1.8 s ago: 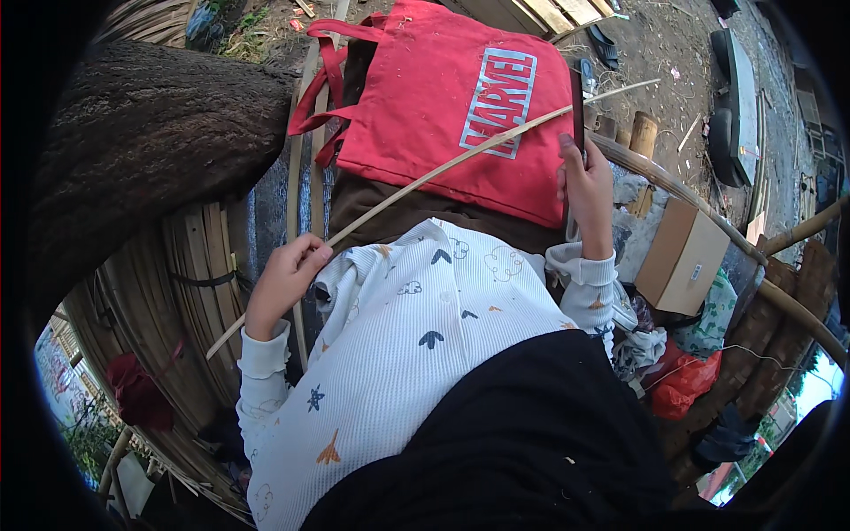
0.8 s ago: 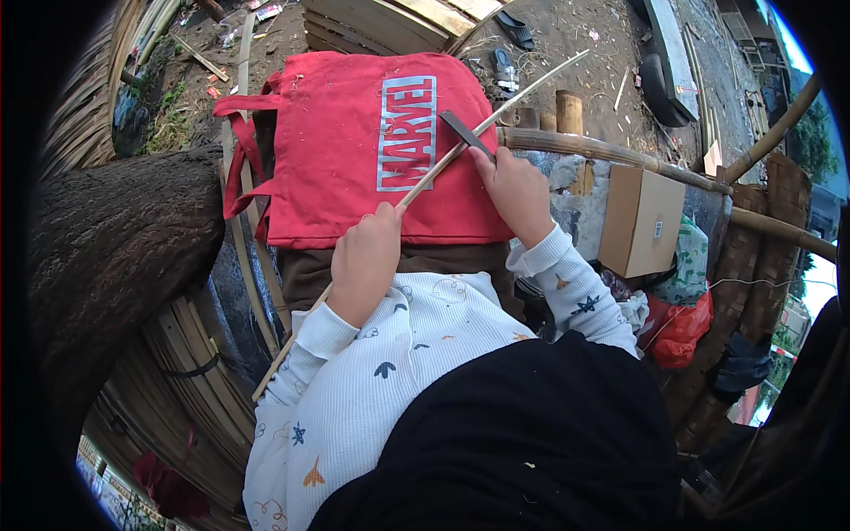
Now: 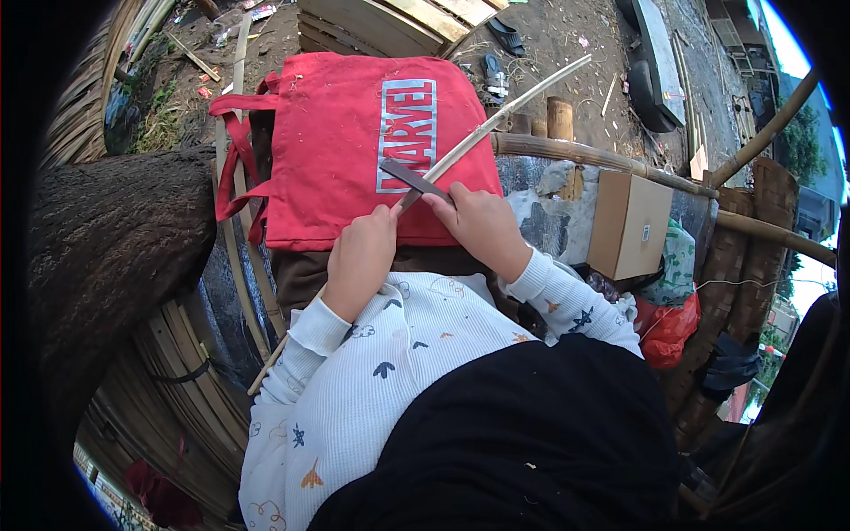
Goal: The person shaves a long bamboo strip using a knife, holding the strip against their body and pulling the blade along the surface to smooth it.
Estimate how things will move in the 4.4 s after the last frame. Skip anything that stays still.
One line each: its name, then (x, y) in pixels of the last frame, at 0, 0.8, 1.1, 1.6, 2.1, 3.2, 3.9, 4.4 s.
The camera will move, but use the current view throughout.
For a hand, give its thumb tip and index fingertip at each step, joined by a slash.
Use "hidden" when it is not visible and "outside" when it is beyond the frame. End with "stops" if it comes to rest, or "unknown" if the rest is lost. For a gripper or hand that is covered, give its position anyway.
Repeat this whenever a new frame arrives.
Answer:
long bamboo strip: (406, 202) (410, 212) (419, 170) (404, 162) (409, 162) (416, 156) (404, 156) (408, 156)
knife with metal handle: (433, 191) (450, 210) (448, 188) (463, 141) (446, 136) (476, 117) (444, 132) (439, 134)
left hand: (395, 209)/(379, 225) (396, 202)/(390, 236) (388, 183)/(384, 220) (376, 178)/(376, 216) (382, 176)/(382, 210) (381, 183)/(379, 215) (375, 177)/(376, 209) (379, 174)/(380, 205)
right hand: (430, 199)/(463, 203) (442, 218)/(474, 213) (440, 195)/(470, 194) (452, 149)/(483, 154) (429, 150)/(461, 149) (469, 123)/(493, 119) (437, 141)/(467, 142) (431, 140)/(460, 140)

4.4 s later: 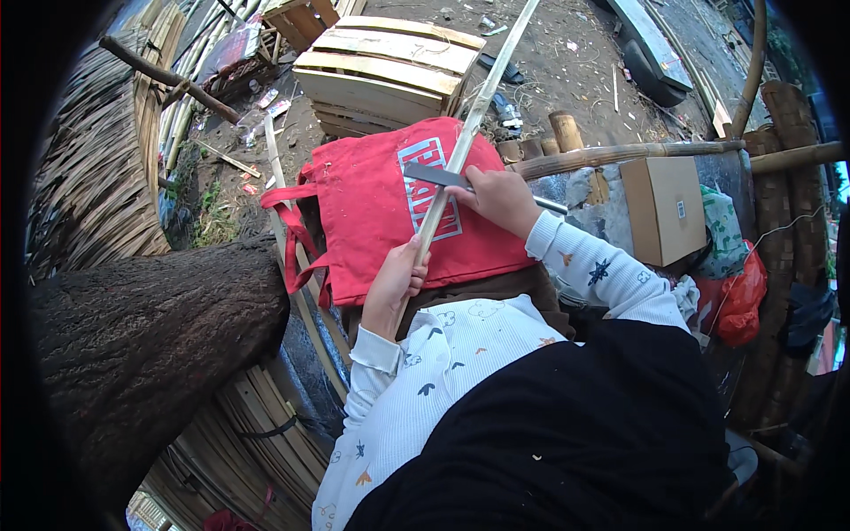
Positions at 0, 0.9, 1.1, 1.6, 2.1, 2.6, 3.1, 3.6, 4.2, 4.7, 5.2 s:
long bamboo strip: (437, 208) (441, 211) (443, 211) (447, 208) (450, 215) (448, 225) (448, 231) (449, 231) (451, 229) (451, 229) (441, 230)
knife with metal handle: (458, 182) (467, 172) (493, 136) (498, 130) (495, 154) (478, 187) (482, 201) (515, 153) (506, 171) (546, 100) (521, 121)
left hand: (416, 229)/(424, 255) (421, 230)/(429, 256) (422, 227)/(431, 251) (423, 231)/(431, 256) (426, 235)/(433, 261) (436, 240)/(432, 253) (442, 245)/(432, 259) (441, 246)/(432, 259) (444, 243)/(435, 257) (440, 241)/(436, 256) (428, 235)/(434, 262)
right hand: (452, 189)/(478, 181) (461, 179)/(484, 168) (484, 148)/(508, 149) (494, 134)/(516, 130) (491, 152)/(512, 144) (480, 192)/(502, 194) (481, 202)/(505, 197) (510, 156)/(529, 155) (502, 179)/(515, 162) (541, 100)/(556, 114) (531, 123)/(531, 154)

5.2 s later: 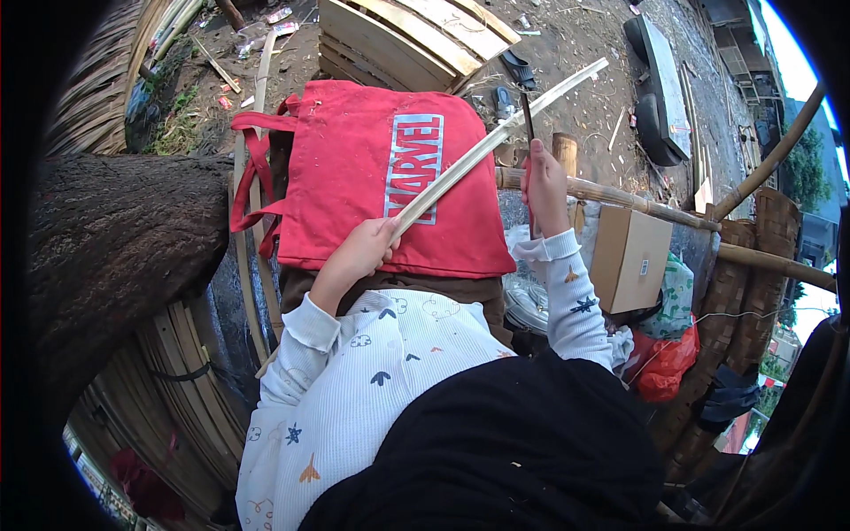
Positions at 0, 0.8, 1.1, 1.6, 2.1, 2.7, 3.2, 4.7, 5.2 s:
long bamboo strip: (410, 212) (244, 208) (232, 211) (211, 222) (186, 274) (182, 265) (192, 213) (291, 233) (290, 219)
knife with metal handle: (530, 133) (397, 198) (387, 205) (343, 193) (276, 181) (311, 134) (357, 145) (334, 217) (336, 201)
left hand: (395, 213)/(392, 242) (181, 286)/(182, 313) (161, 299)/(164, 329) (149, 317)/(152, 343) (163, 284)/(163, 303) (235, 286)/(186, 212) (114, 345)/(176, 270) (236, 391)/(248, 356) (208, 377)/(229, 347)
right hand: (541, 139)/(526, 167) (389, 205)/(412, 183) (378, 215)/(400, 178) (343, 212)/(354, 159) (277, 189)/(270, 158) (294, 146)/(294, 117) (316, 165)/(339, 95) (334, 221)/(357, 224) (349, 204)/(368, 228)

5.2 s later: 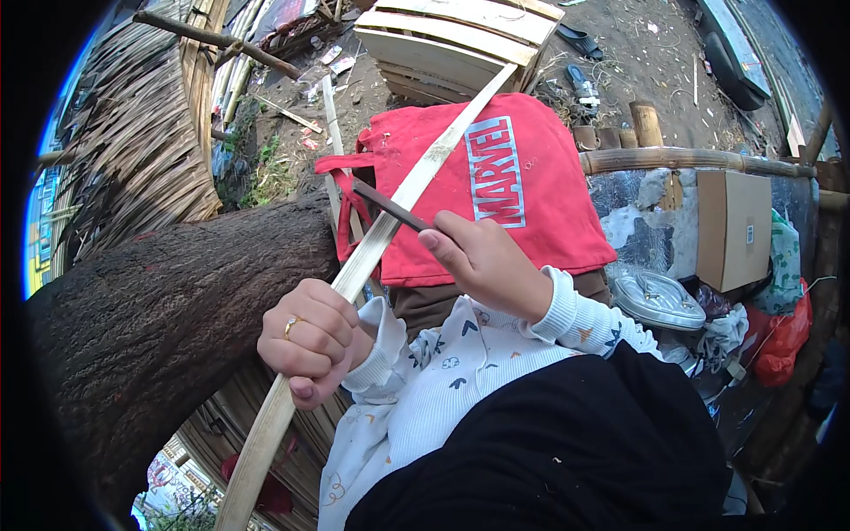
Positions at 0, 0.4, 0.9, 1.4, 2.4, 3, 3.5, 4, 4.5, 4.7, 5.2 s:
long bamboo strip: (367, 255) (368, 251) (373, 252) (364, 244) (223, 244) (223, 180) (269, 145) (287, 149) stops
knife with metal handle: (418, 224) (439, 169) (431, 180) (451, 152) (472, 133) (472, 138) (458, 121) (445, 117) (435, 99) (431, 98) (474, 87)
left hand: (304, 386)/(329, 362) (313, 380)/(329, 360) (312, 373)/(326, 362) (302, 369)/(318, 359) (265, 244)/(272, 235) (199, 204)/(226, 216) (176, 213)/(207, 223) (161, 253)/(191, 253) (174, 260)/(192, 256) (180, 241)/(197, 243) (183, 215)/(203, 224)
right hand: (429, 226)/(456, 242) (444, 185)/(468, 206) (434, 193)/(463, 210) (464, 158)/(479, 187) (443, 140)/(442, 86) (451, 140)/(460, 98) (473, 128)/(471, 169) (461, 121)/(467, 159) (449, 102)/(468, 143) (442, 100)/(464, 137) (475, 83)/(484, 110)

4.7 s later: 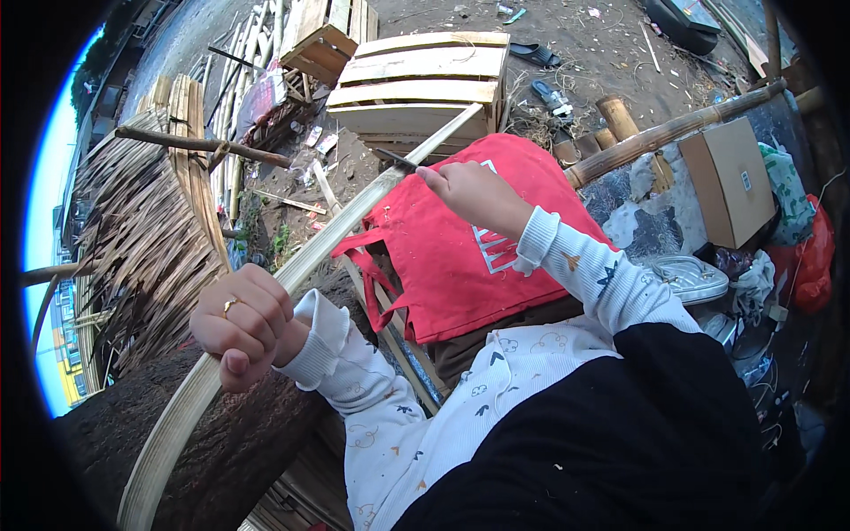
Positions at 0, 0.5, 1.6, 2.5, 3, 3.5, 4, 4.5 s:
knife with metal handle: (413, 167) (449, 141) (414, 153) (450, 131) (416, 163) (427, 149) (427, 141) (441, 127)
left hand: (237, 353)/(248, 349) (234, 333)/(249, 333) (241, 359)/(254, 354) (245, 351)/(259, 349) (254, 369)/(267, 363) (260, 366)/(269, 360) (261, 384)/(274, 373) (256, 377)/(269, 366)
right hand: (423, 167)/(454, 193) (449, 138)/(466, 158) (425, 155)/(450, 166) (448, 136)/(474, 148) (428, 160)/(465, 186) (437, 151)/(467, 175) (434, 136)/(474, 159) (446, 123)/(478, 138)

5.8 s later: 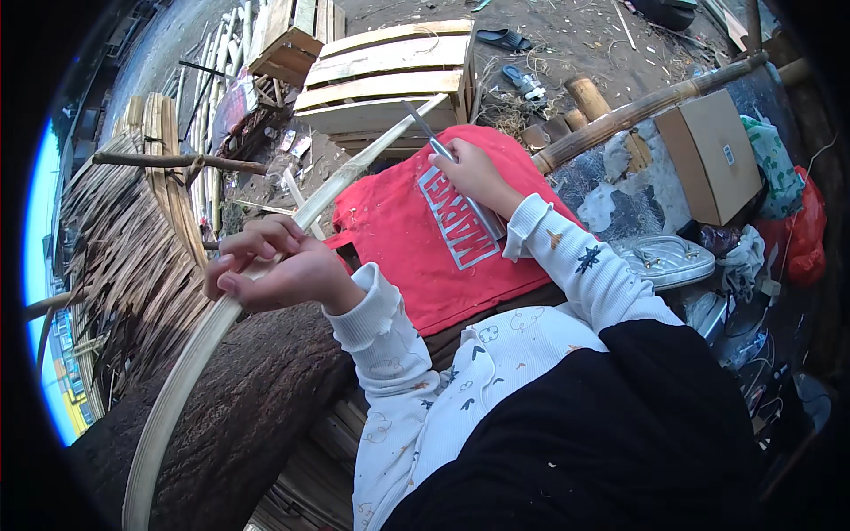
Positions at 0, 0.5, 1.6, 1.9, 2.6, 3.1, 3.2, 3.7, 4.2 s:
long bamboo strip: (292, 228) (262, 268) (270, 269) (270, 271) (270, 273) (261, 276) (261, 276) (238, 274) (227, 266)
knife with metal handle: (436, 145) (411, 166) (411, 141) (415, 137) (376, 127) (385, 149) (396, 145) (396, 174) (389, 150)
left hand: (213, 279)/(228, 251) (253, 279)/(284, 250) (269, 262)/(292, 273) (276, 266)/(293, 276) (276, 261)/(292, 273) (268, 241)/(285, 268) (268, 236)/(286, 265) (245, 225)/(268, 256) (230, 220)/(252, 250)
right hand: (432, 154)/(444, 155) (422, 174)/(425, 201) (414, 147)/(437, 166) (415, 139)/(443, 153) (388, 141)/(411, 134) (404, 144)/(427, 181) (410, 150)/(416, 185) (412, 178)/(409, 201) (399, 159)/(406, 180)

